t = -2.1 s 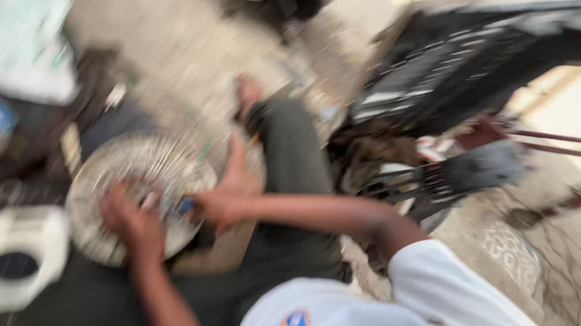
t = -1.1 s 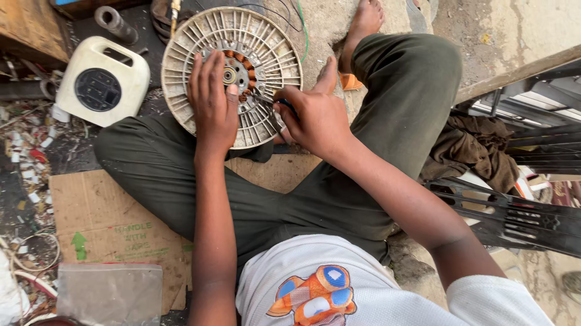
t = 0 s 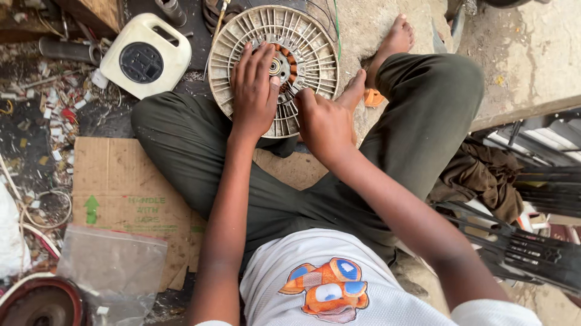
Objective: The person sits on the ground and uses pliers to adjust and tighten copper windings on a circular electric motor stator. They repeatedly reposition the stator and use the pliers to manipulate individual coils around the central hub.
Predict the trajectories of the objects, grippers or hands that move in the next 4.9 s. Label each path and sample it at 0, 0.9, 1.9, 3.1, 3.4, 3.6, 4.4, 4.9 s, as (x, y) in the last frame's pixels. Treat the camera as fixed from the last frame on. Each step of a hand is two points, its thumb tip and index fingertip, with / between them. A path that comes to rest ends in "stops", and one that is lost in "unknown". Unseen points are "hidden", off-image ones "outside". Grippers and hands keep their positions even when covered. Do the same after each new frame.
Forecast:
blue-handled pliers: (299, 96) (302, 105) (302, 107) (323, 117) (319, 106) (309, 106) (295, 115) (296, 116)
left hand: (273, 79)/(269, 49) (267, 78)/(267, 52) (264, 77)/(262, 53) (264, 80)/(261, 57) (270, 80)/(261, 59) (268, 81)/(264, 58) stops
right hand: (299, 102)/(303, 102) (291, 80)/(301, 81) (296, 109)/(297, 111) (318, 92)/(315, 110) (305, 112)/(306, 99) (299, 115)/(309, 101) (303, 107)/(301, 103) (306, 98)/(302, 89)

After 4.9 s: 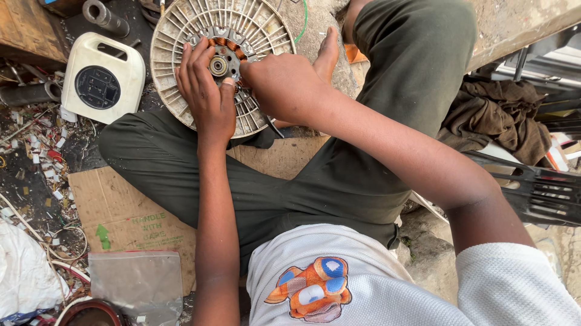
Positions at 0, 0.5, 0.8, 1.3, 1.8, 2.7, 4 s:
blue-handled pliers: (261, 107) (265, 113) (264, 113) (248, 93) (315, 84) (276, 112) (263, 78)
left hand: (227, 78)/(214, 49) (228, 76)/(215, 51) (225, 73)/(215, 50) (224, 75)/(213, 48) (239, 75)/(211, 50) (219, 52)/(209, 58) (230, 60)/(219, 53)
right hand: (266, 84)/(260, 74) (253, 89)/(253, 81) (253, 91)/(246, 74) (260, 108)/(253, 87) (304, 65)/(306, 51) (280, 103)/(277, 96) (281, 99)/(275, 93)

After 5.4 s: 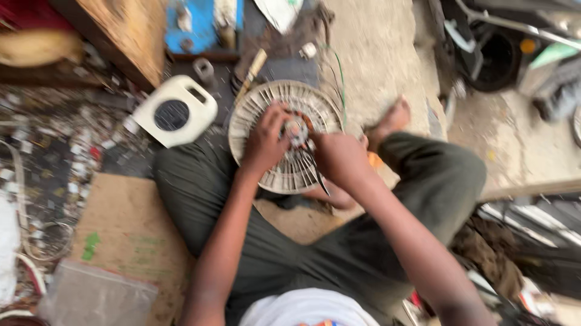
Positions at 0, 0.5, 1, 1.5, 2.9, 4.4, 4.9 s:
round cream ribbed housing with copper-wound stator: (285, 136) (285, 137) (286, 140) (286, 135) (290, 133) (289, 138) (286, 151)
blue-handled pliers: (315, 161) (316, 162) (316, 166) (320, 163) (323, 162) (332, 154) (324, 167)
left hand: (297, 130)/(289, 123) (292, 126)/(285, 124) (292, 124)/(287, 119) (293, 122)/(287, 122) (295, 122)/(291, 122) (299, 126)/(287, 106) (292, 132)/(285, 114)
right hand: (321, 151)/(312, 142) (319, 156)/(318, 138) (318, 157)/(321, 147) (314, 165)/(325, 154) (306, 171)/(325, 173) (323, 168)/(346, 170) (329, 170)/(337, 168)

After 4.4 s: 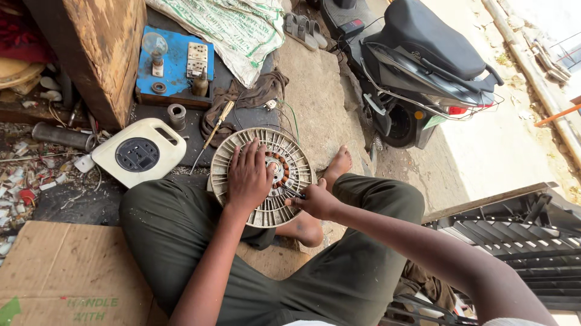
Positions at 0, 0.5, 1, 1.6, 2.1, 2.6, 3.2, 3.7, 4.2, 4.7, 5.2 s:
round cream ribbed housing with copper-wound stator: (263, 177) (258, 189) (261, 189) (263, 192) (264, 195) (267, 189) (266, 187) (266, 189) (265, 187) (268, 184) (268, 181)
blue-handled pliers: (296, 195) (291, 205) (285, 206) (287, 208) (285, 211) (281, 207) (288, 208) (291, 214) (293, 212) stops
left hand: (273, 165)/(263, 148) (265, 171)/(259, 155) (264, 176)/(259, 162) (265, 174)/(262, 161) (266, 174)/(263, 161) (267, 174)/(265, 161) (268, 173)/(264, 159) (268, 173)/(264, 160) (267, 172)/(263, 158) (272, 170)/(268, 156) (270, 169)/(268, 154)
right hand: (289, 207)/(308, 210) (295, 209)/(302, 207) (285, 216)/(294, 220) (282, 212)/(284, 224) (276, 215)/(289, 228) (270, 220)/(285, 225) (286, 219)/(295, 222) (290, 217)/(294, 219) (291, 212)/(294, 214) (291, 203)/(300, 212) (293, 206)/(301, 210)

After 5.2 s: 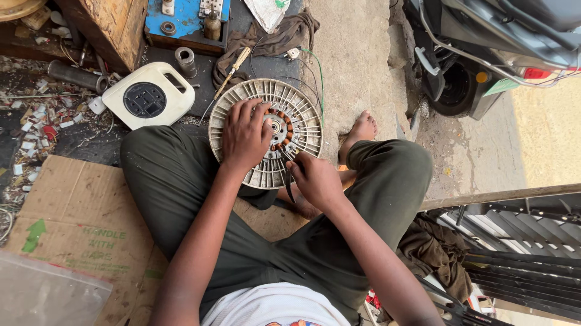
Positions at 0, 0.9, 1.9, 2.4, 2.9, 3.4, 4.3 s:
blue-handled pliers: (288, 165) (290, 155) (286, 156) (288, 157) (289, 155) stops
right hand: (289, 163)/(299, 168) (290, 165)/(298, 163) (280, 164)/(291, 158) (281, 163)/(294, 159) (275, 168)/(294, 157) (289, 159)/(295, 155) (294, 165)/(296, 160)

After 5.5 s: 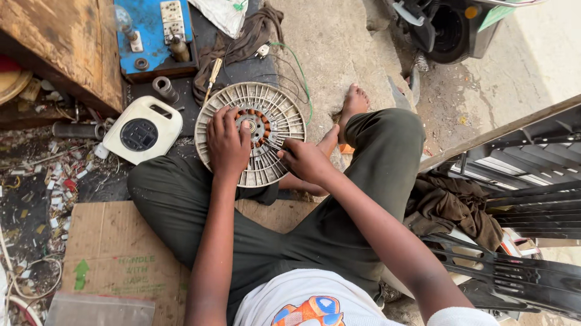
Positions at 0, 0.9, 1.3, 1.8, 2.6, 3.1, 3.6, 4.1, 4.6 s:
blue-handled pliers: (281, 150) (281, 150) (283, 150) (287, 139) (284, 145) (283, 144) (274, 147) (269, 143) (275, 146)
left hand: (243, 122)/(234, 110) (246, 121)/(238, 108) (252, 121)/(239, 108) (268, 137)/(248, 112) (255, 137)/(251, 114) (256, 136)/(250, 112) (259, 139)/(253, 113) (257, 140)/(256, 115) (253, 137)/(255, 117)
right hand: (278, 151)/(287, 151) (270, 159)/(290, 167) (277, 157)/(289, 160) (289, 142)/(296, 147) (288, 148)/(294, 155) (287, 149)/(294, 154) (278, 153)/(289, 156) (278, 145)/(280, 144) (280, 152)/(282, 155)

